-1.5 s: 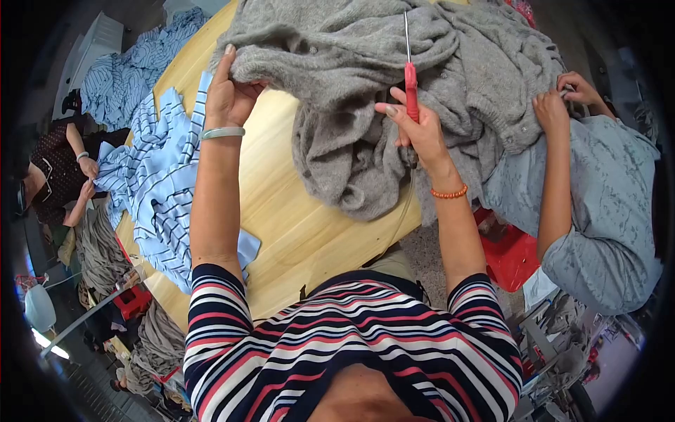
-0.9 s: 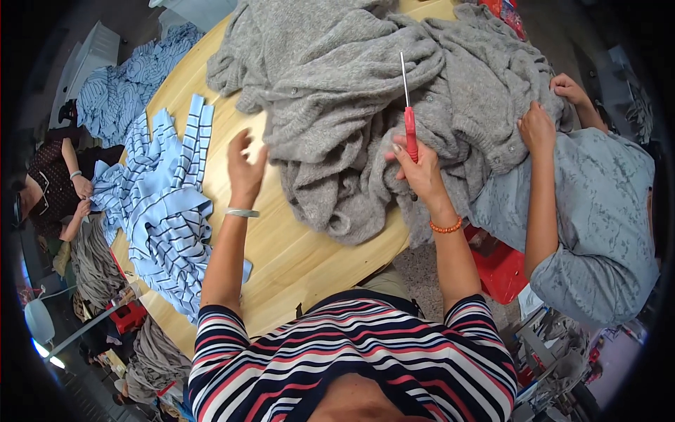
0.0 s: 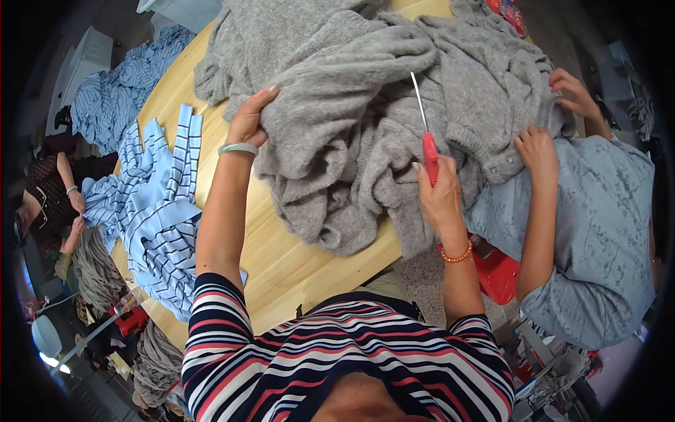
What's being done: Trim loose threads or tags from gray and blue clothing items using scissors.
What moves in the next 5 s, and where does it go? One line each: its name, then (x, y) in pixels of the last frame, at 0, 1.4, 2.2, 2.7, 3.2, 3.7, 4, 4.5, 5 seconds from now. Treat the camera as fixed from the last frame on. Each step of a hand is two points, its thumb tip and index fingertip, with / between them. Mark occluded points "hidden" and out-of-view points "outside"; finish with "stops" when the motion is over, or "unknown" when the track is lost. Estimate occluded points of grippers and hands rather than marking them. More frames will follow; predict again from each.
red-handled tool with long metal tip: (428, 143) (409, 159) (417, 202) (380, 151) (409, 188) (363, 209) (417, 151) (430, 140) (425, 144)
gray knit cardigan: (332, 100) (322, 109) (378, 134) (342, 128) (353, 125) (390, 109) (413, 79) stops
gray knit cardigan: (332, 211) (332, 211) (332, 211) (332, 211) (332, 211) (332, 211) (332, 211) (309, 177) (307, 176)
left hand: (279, 91)/(286, 88) (251, 149)/(248, 150) (337, 182)/(331, 161) (226, 130)/(222, 126) (273, 123)/(266, 123) (358, 65)/(360, 63) (334, 127)/(326, 90) (210, 167)/(215, 164) (226, 173)/(219, 170)
right hand: (418, 165)/(428, 159) (401, 178)/(408, 176) (401, 220)/(403, 211) (370, 180)/(382, 173) (396, 201)/(399, 191) (372, 218)/(367, 200) (404, 168)/(413, 152) (417, 157)/(427, 144) (414, 164)/(421, 148)

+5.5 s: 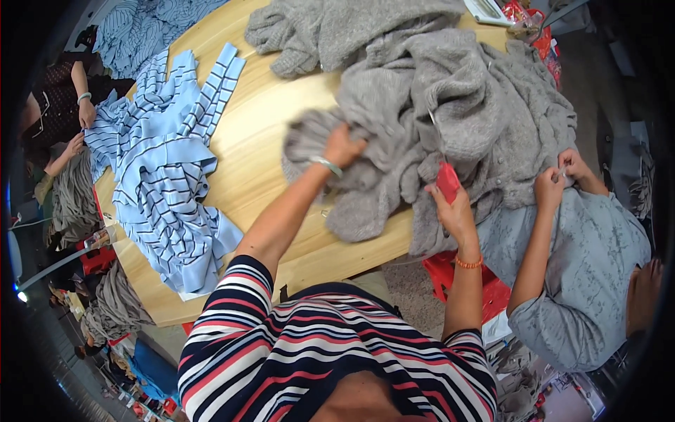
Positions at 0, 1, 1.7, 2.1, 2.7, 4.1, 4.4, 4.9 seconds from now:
red-handled tool with long metal tip: (446, 174) (389, 103) (394, 58) (348, 123) (339, 227) (420, 136) (399, 192) (403, 216)
gray knit cardigan: (364, 158) (411, 228) stops
stack of gray knit cardigans: (343, 30) (343, 30) outside (315, 41) (280, 134) (291, 152) stops
gray knit cardigan with buttons: hidden hidden hidden hidden hidden (284, 140) (282, 144) (252, 143)
left hand: (369, 144)/(356, 123) (291, 37)/(280, 29) (327, 34)/(317, 31) (283, 122)/(274, 114) (266, 223)/(264, 210) (194, 228)/(183, 206) (258, 240)/(226, 213) (154, 91)/(159, 87)
right hand: (434, 189)/(437, 181) (373, 116)/(373, 101) (368, 66)/(369, 65) (328, 135)/(329, 125) (328, 243)/(321, 218) (405, 151)/(405, 151) (391, 203)/(398, 196) (394, 229)/(397, 214)

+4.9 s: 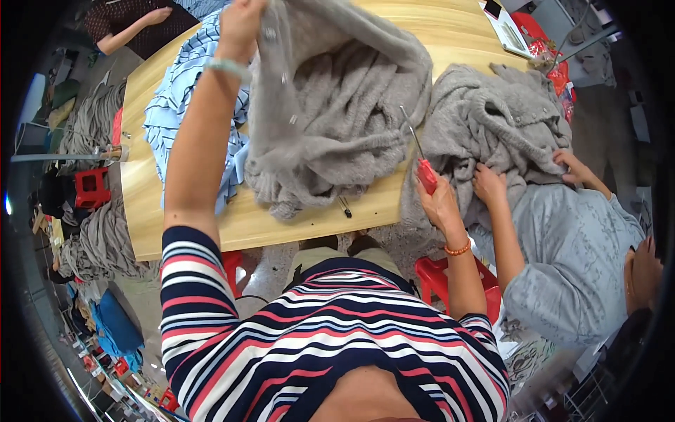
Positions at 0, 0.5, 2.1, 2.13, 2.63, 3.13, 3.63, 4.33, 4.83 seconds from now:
red-handled tool with long metal tip: (425, 171) (403, 179) (354, 158) (352, 154) (357, 166) (364, 160) (342, 145) (325, 173) (429, 199)
gray knit cardigan with buttons: (316, 69) (327, 95) (324, 84) (324, 84) (324, 84) (321, 78) (329, 83) (335, 96) (340, 102)
left hand: (253, 4)/(255, 4) (299, 137)/(294, 124) (318, 109)/(303, 79) (319, 110)/(303, 79) (313, 109)/(299, 80) (289, 90)/(278, 76) (287, 69)/(282, 83) (285, 79)/(287, 79) (399, 184)/(403, 162)
right hand: (416, 180)/(419, 170) (401, 187)/(402, 173) (360, 173)/(366, 166) (359, 170)/(366, 163) (363, 180)/(368, 173) (363, 172)/(361, 154) (348, 159)/(346, 141) (339, 190)/(339, 179) (425, 208)/(431, 193)

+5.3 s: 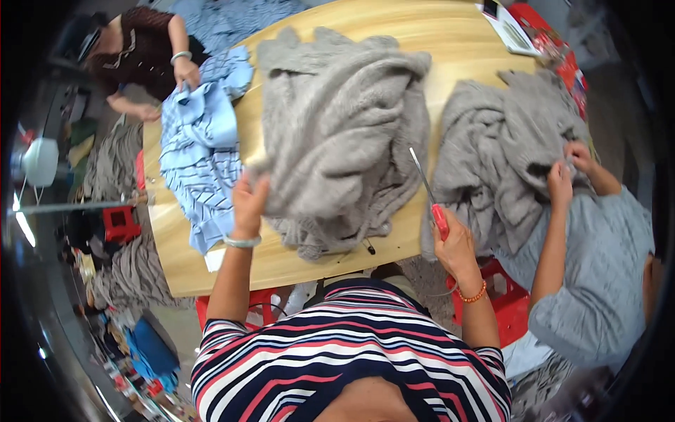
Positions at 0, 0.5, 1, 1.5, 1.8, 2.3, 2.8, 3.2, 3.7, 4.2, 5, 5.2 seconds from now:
red-handled tool with long metal tip: (438, 215) (412, 211) (381, 189) (390, 195) (381, 191) (378, 211) (382, 218) (373, 230) (377, 246) (387, 242) (531, 183) (547, 175)
gray knit cardigan with buttons: (337, 132) (336, 129) (336, 129) (339, 133) (342, 135) (337, 138) (337, 139) (338, 141) (342, 147) (344, 144) (506, 94) (526, 92)
left hand: (267, 180)/(266, 166) (365, 171)/(357, 142) (363, 169)/(357, 143) (322, 126)/(317, 118) (322, 122)/(323, 128) (321, 154)/(323, 158) (310, 164)/(315, 166) (309, 171)/(314, 173) (319, 198)/(319, 200) (298, 179)/(292, 179) (531, 184)/(543, 180) (536, 186)/(541, 179)
right hand: (436, 225)/(438, 208) (413, 222)/(410, 203) (383, 208)/(389, 189) (389, 211)/(391, 191) (382, 209)/(385, 192) (381, 226)/(383, 207) (384, 233)/(386, 213) (380, 244)/(382, 231) (385, 259)/(386, 247) (392, 253)/(393, 240) (488, 155)/(499, 131) (540, 127)/(545, 118)

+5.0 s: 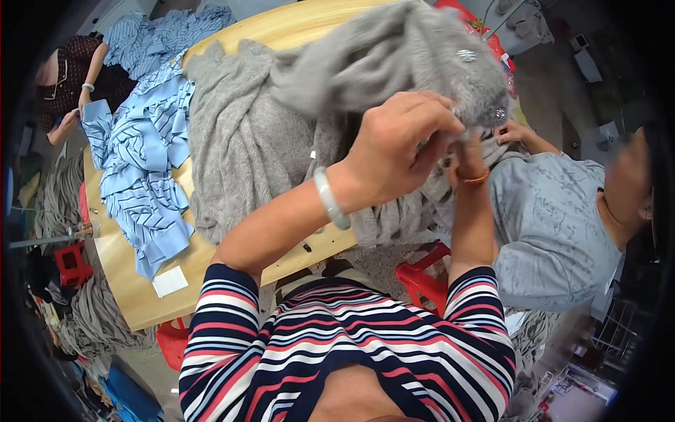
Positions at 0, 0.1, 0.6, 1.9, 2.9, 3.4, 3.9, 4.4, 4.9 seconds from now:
red-handled tool with long metal tip: (459, 157) (476, 148) (377, 174) (343, 204) (344, 193) (348, 196) (333, 212) (322, 223) (270, 194)
gray knit cardigan with buttons: (406, 63) (443, 72) (429, 85) stops
gray knit cardigan with buttons: (237, 132) (237, 132) (237, 132) (237, 132) (208, 136) (214, 143) (191, 158) (196, 162) (203, 135)
left hand: (442, 138)/(452, 130) (454, 147)/(457, 139) (277, 211)/(262, 195) (292, 173)/(277, 150) (279, 178)/(271, 173) (238, 186)/(233, 177) (240, 201)/(235, 187) (244, 204)/(249, 197) (228, 167)/(230, 167)
right hand: (409, 133)/(418, 110) (463, 104)/(468, 96) (375, 187)/(374, 165) (348, 219)/(343, 196) (347, 206)/(342, 184) (350, 207)/(343, 185) (339, 222)/(327, 201) (329, 233)/(316, 211) (280, 207)/(278, 190)

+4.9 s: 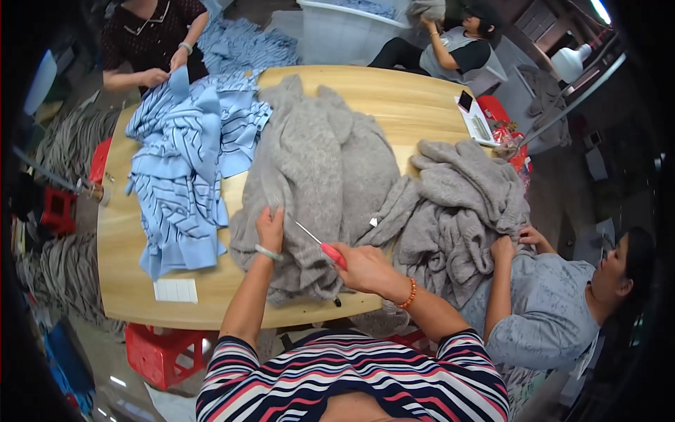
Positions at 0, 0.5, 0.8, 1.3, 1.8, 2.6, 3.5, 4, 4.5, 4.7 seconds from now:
red-handled tool with long metal tip: (330, 251) (341, 267) (388, 256) (409, 257) (416, 258) (379, 282) (410, 288) (393, 276) (390, 261) (396, 259)
gray knit cardigan with buttons: (304, 179) (301, 185) (305, 190) (307, 205) (326, 206) (323, 191) (321, 207) (321, 191) (322, 186) (326, 182)
left hand: (278, 209)/(279, 209) (287, 228)/(284, 237) (311, 243)/(306, 238) (294, 241)/(293, 214) (314, 249)/(314, 225) (333, 199)/(336, 195) (363, 233)/(365, 227) (342, 190)/(343, 182) (340, 196)/(340, 187) (344, 198)/(342, 190)
right hand: (338, 265)/(337, 249) (348, 282)/(345, 262) (385, 269)/(387, 249) (406, 270)/(410, 253) (413, 270)/(417, 252) (383, 295)/(383, 278) (407, 298)/(412, 282) (393, 289)/(394, 272) (392, 275)/(394, 267) (395, 274)/(396, 266)

